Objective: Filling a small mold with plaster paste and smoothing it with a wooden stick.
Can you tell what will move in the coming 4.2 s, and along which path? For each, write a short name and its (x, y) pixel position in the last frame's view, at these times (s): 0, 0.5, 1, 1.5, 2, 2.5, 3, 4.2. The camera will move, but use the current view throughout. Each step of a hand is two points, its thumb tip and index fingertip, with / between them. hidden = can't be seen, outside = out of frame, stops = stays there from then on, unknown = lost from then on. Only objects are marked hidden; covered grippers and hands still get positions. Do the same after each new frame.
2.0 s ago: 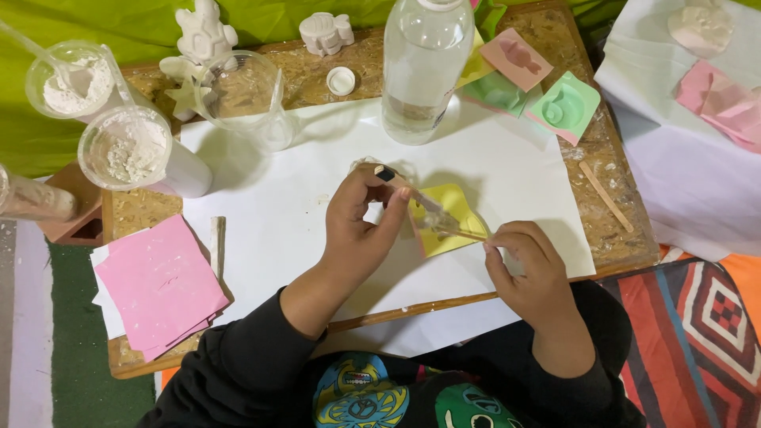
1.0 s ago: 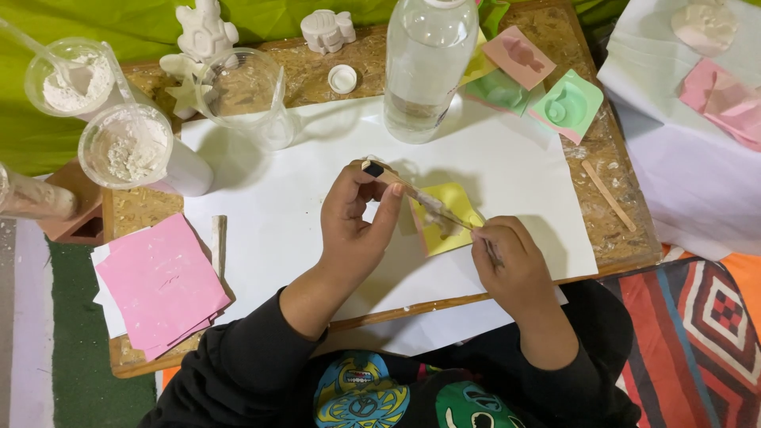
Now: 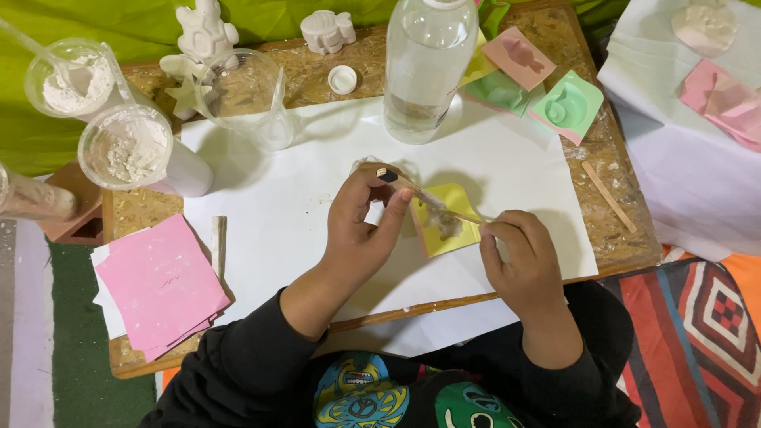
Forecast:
flat wooden stick: (470, 219) (492, 215) (479, 225) (482, 221) (481, 226) (472, 226) (478, 230) (488, 224)
black-tipped mixing stick: (414, 191) (425, 202) (436, 222) (431, 208) (421, 196) (420, 200) (437, 217) (434, 209)
left hand: (402, 193)/(396, 191) (420, 200)/(421, 188) (431, 217)/(442, 217) (425, 207)/(407, 208) (413, 196)/(398, 200) (417, 202)/(403, 208) (436, 221)/(415, 225) (426, 207)/(421, 202)
right hand: (486, 227)/(486, 229) (514, 223)/(512, 229) (497, 231)/(495, 240) (501, 229)/(499, 240) (498, 233)/(496, 247) (489, 232)/(488, 244) (492, 234)/(491, 244) (510, 232)/(508, 243)

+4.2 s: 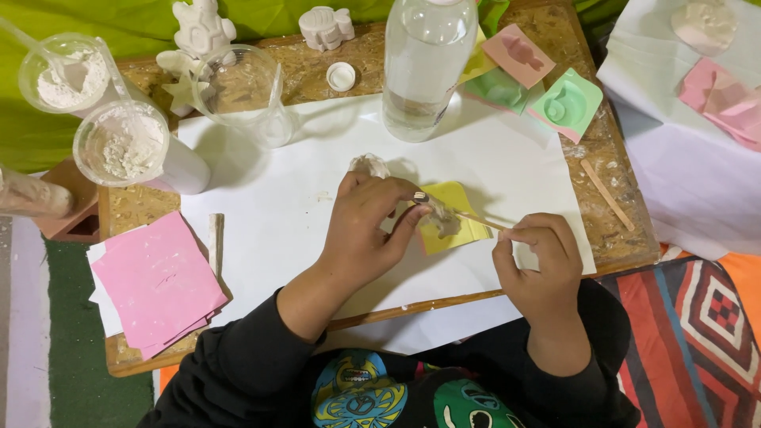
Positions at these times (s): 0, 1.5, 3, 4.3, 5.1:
flat wooden stick: (487, 222) (437, 188) (532, 201) stops
black-tipped mixing stick: (433, 207) (357, 161) (356, 187) stops
left hand: (425, 204)/(420, 199) (352, 162)/(346, 155) (430, 270)/(418, 263) (417, 240)/(414, 250) (410, 238)/(409, 247)
right hand: (509, 230)/(507, 241) (462, 194)/(461, 203) (481, 226)/(480, 207) (481, 224)/(489, 220) (480, 230)/(489, 221)

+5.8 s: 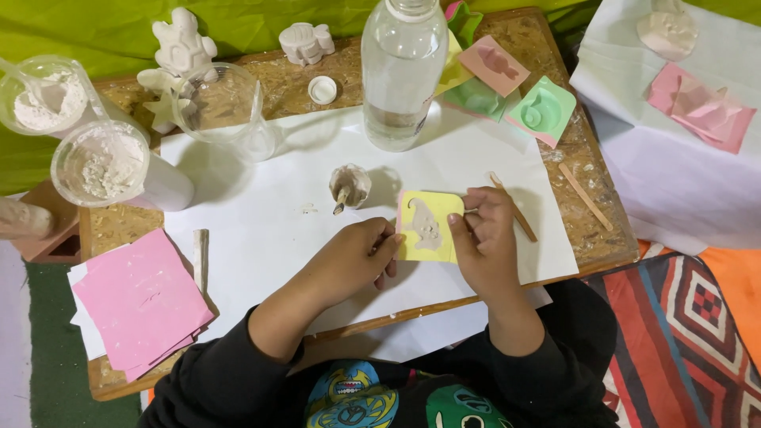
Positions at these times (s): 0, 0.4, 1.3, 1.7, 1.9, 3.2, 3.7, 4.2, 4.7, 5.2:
flat wooden stick: (515, 208) (515, 208) (515, 208) (510, 204) (515, 202) (437, 228) (438, 240) (435, 218) (440, 203) (438, 238)
right hand: (458, 216)/(473, 194) (454, 219)/(465, 193) (453, 223)/(462, 197) (511, 209)/(521, 201) (525, 213)/(531, 210) (457, 228)/(451, 231) (458, 238)/(455, 243) (453, 217)/(451, 220) (455, 206)/(453, 210) (458, 232)/(454, 239)

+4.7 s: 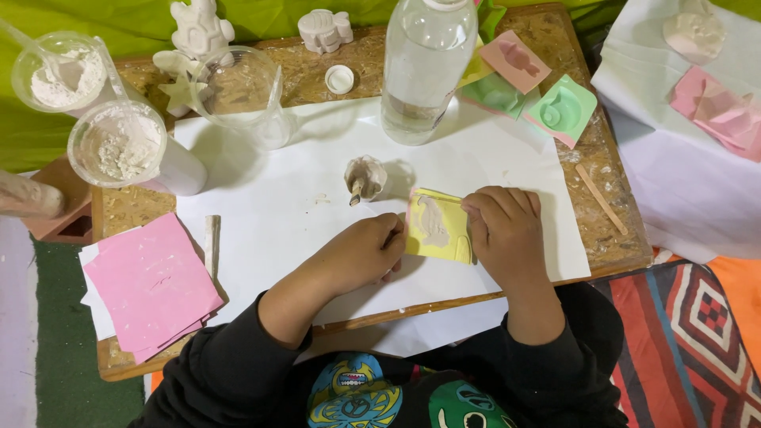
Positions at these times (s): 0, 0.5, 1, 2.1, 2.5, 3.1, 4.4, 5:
flat wooden stick: (454, 200) (451, 235) (450, 216) (454, 202) (449, 192) (456, 187) (448, 186) (460, 181)
right hand: (468, 203)/(466, 207) (470, 229)/(466, 236) (471, 214)/(463, 216) (477, 201)/(466, 204) (467, 172)/(460, 186) (475, 172)/(475, 180) (469, 178)/(465, 181) (484, 172)/(477, 174)

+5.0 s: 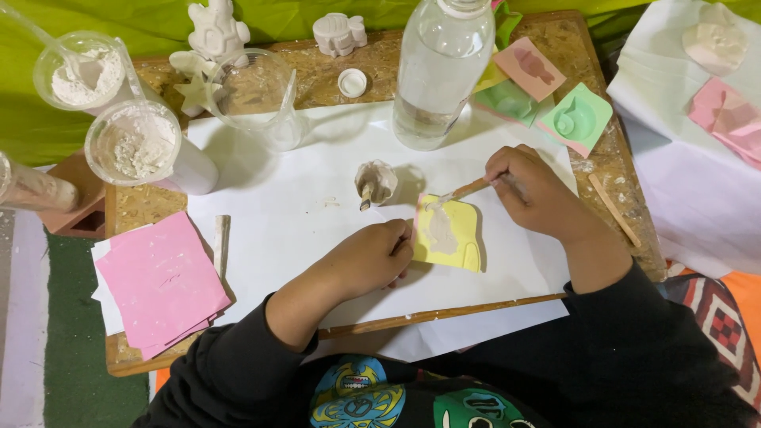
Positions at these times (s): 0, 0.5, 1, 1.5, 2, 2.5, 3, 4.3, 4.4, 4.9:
flat wooden stick: (472, 187) (466, 201) (462, 213) (458, 208) (513, 203) (467, 209) (463, 202) (466, 217) (487, 220) (502, 213)
right hand: (497, 178)/(489, 180) (486, 205)/(483, 204) (480, 224)/(480, 226) (471, 216)/(476, 220) (527, 217)/(526, 213) (487, 216)/(480, 218) (482, 209)/(478, 211) (492, 221)/(484, 225) (501, 223)/(495, 226) (518, 231)/(514, 233)

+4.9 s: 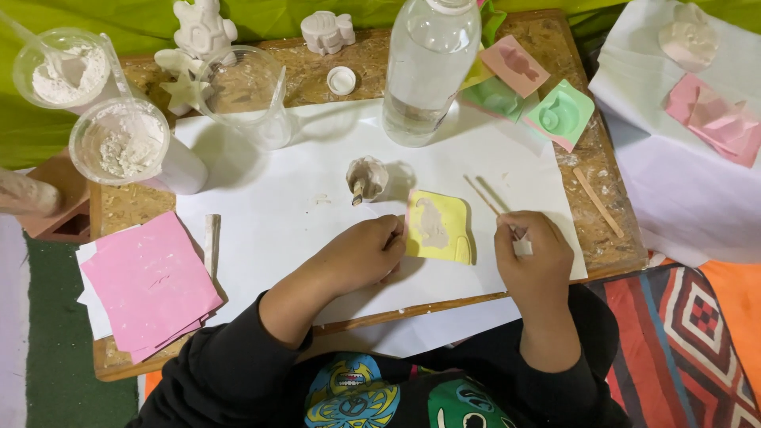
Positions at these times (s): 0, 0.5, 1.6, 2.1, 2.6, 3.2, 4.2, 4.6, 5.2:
pink paper sheet: (151, 281) (151, 281) (151, 281) (151, 281) (151, 281) (151, 281) (168, 276) (156, 286) (151, 279)
left hand: (396, 244)/(399, 244) (399, 238)/(403, 237) (404, 244)/(410, 251) (399, 245)/(404, 253) (397, 243)/(402, 249) (398, 244)/(402, 245) (190, 289)/(114, 276) (117, 276)/(100, 290) (111, 265)/(99, 262)
right hand: (507, 223)/(503, 224) (473, 238)/(474, 210) (465, 224)/(460, 221) (464, 228)/(460, 226) (466, 229)/(462, 231) (470, 231)/(466, 233) (465, 235)/(491, 211) stops

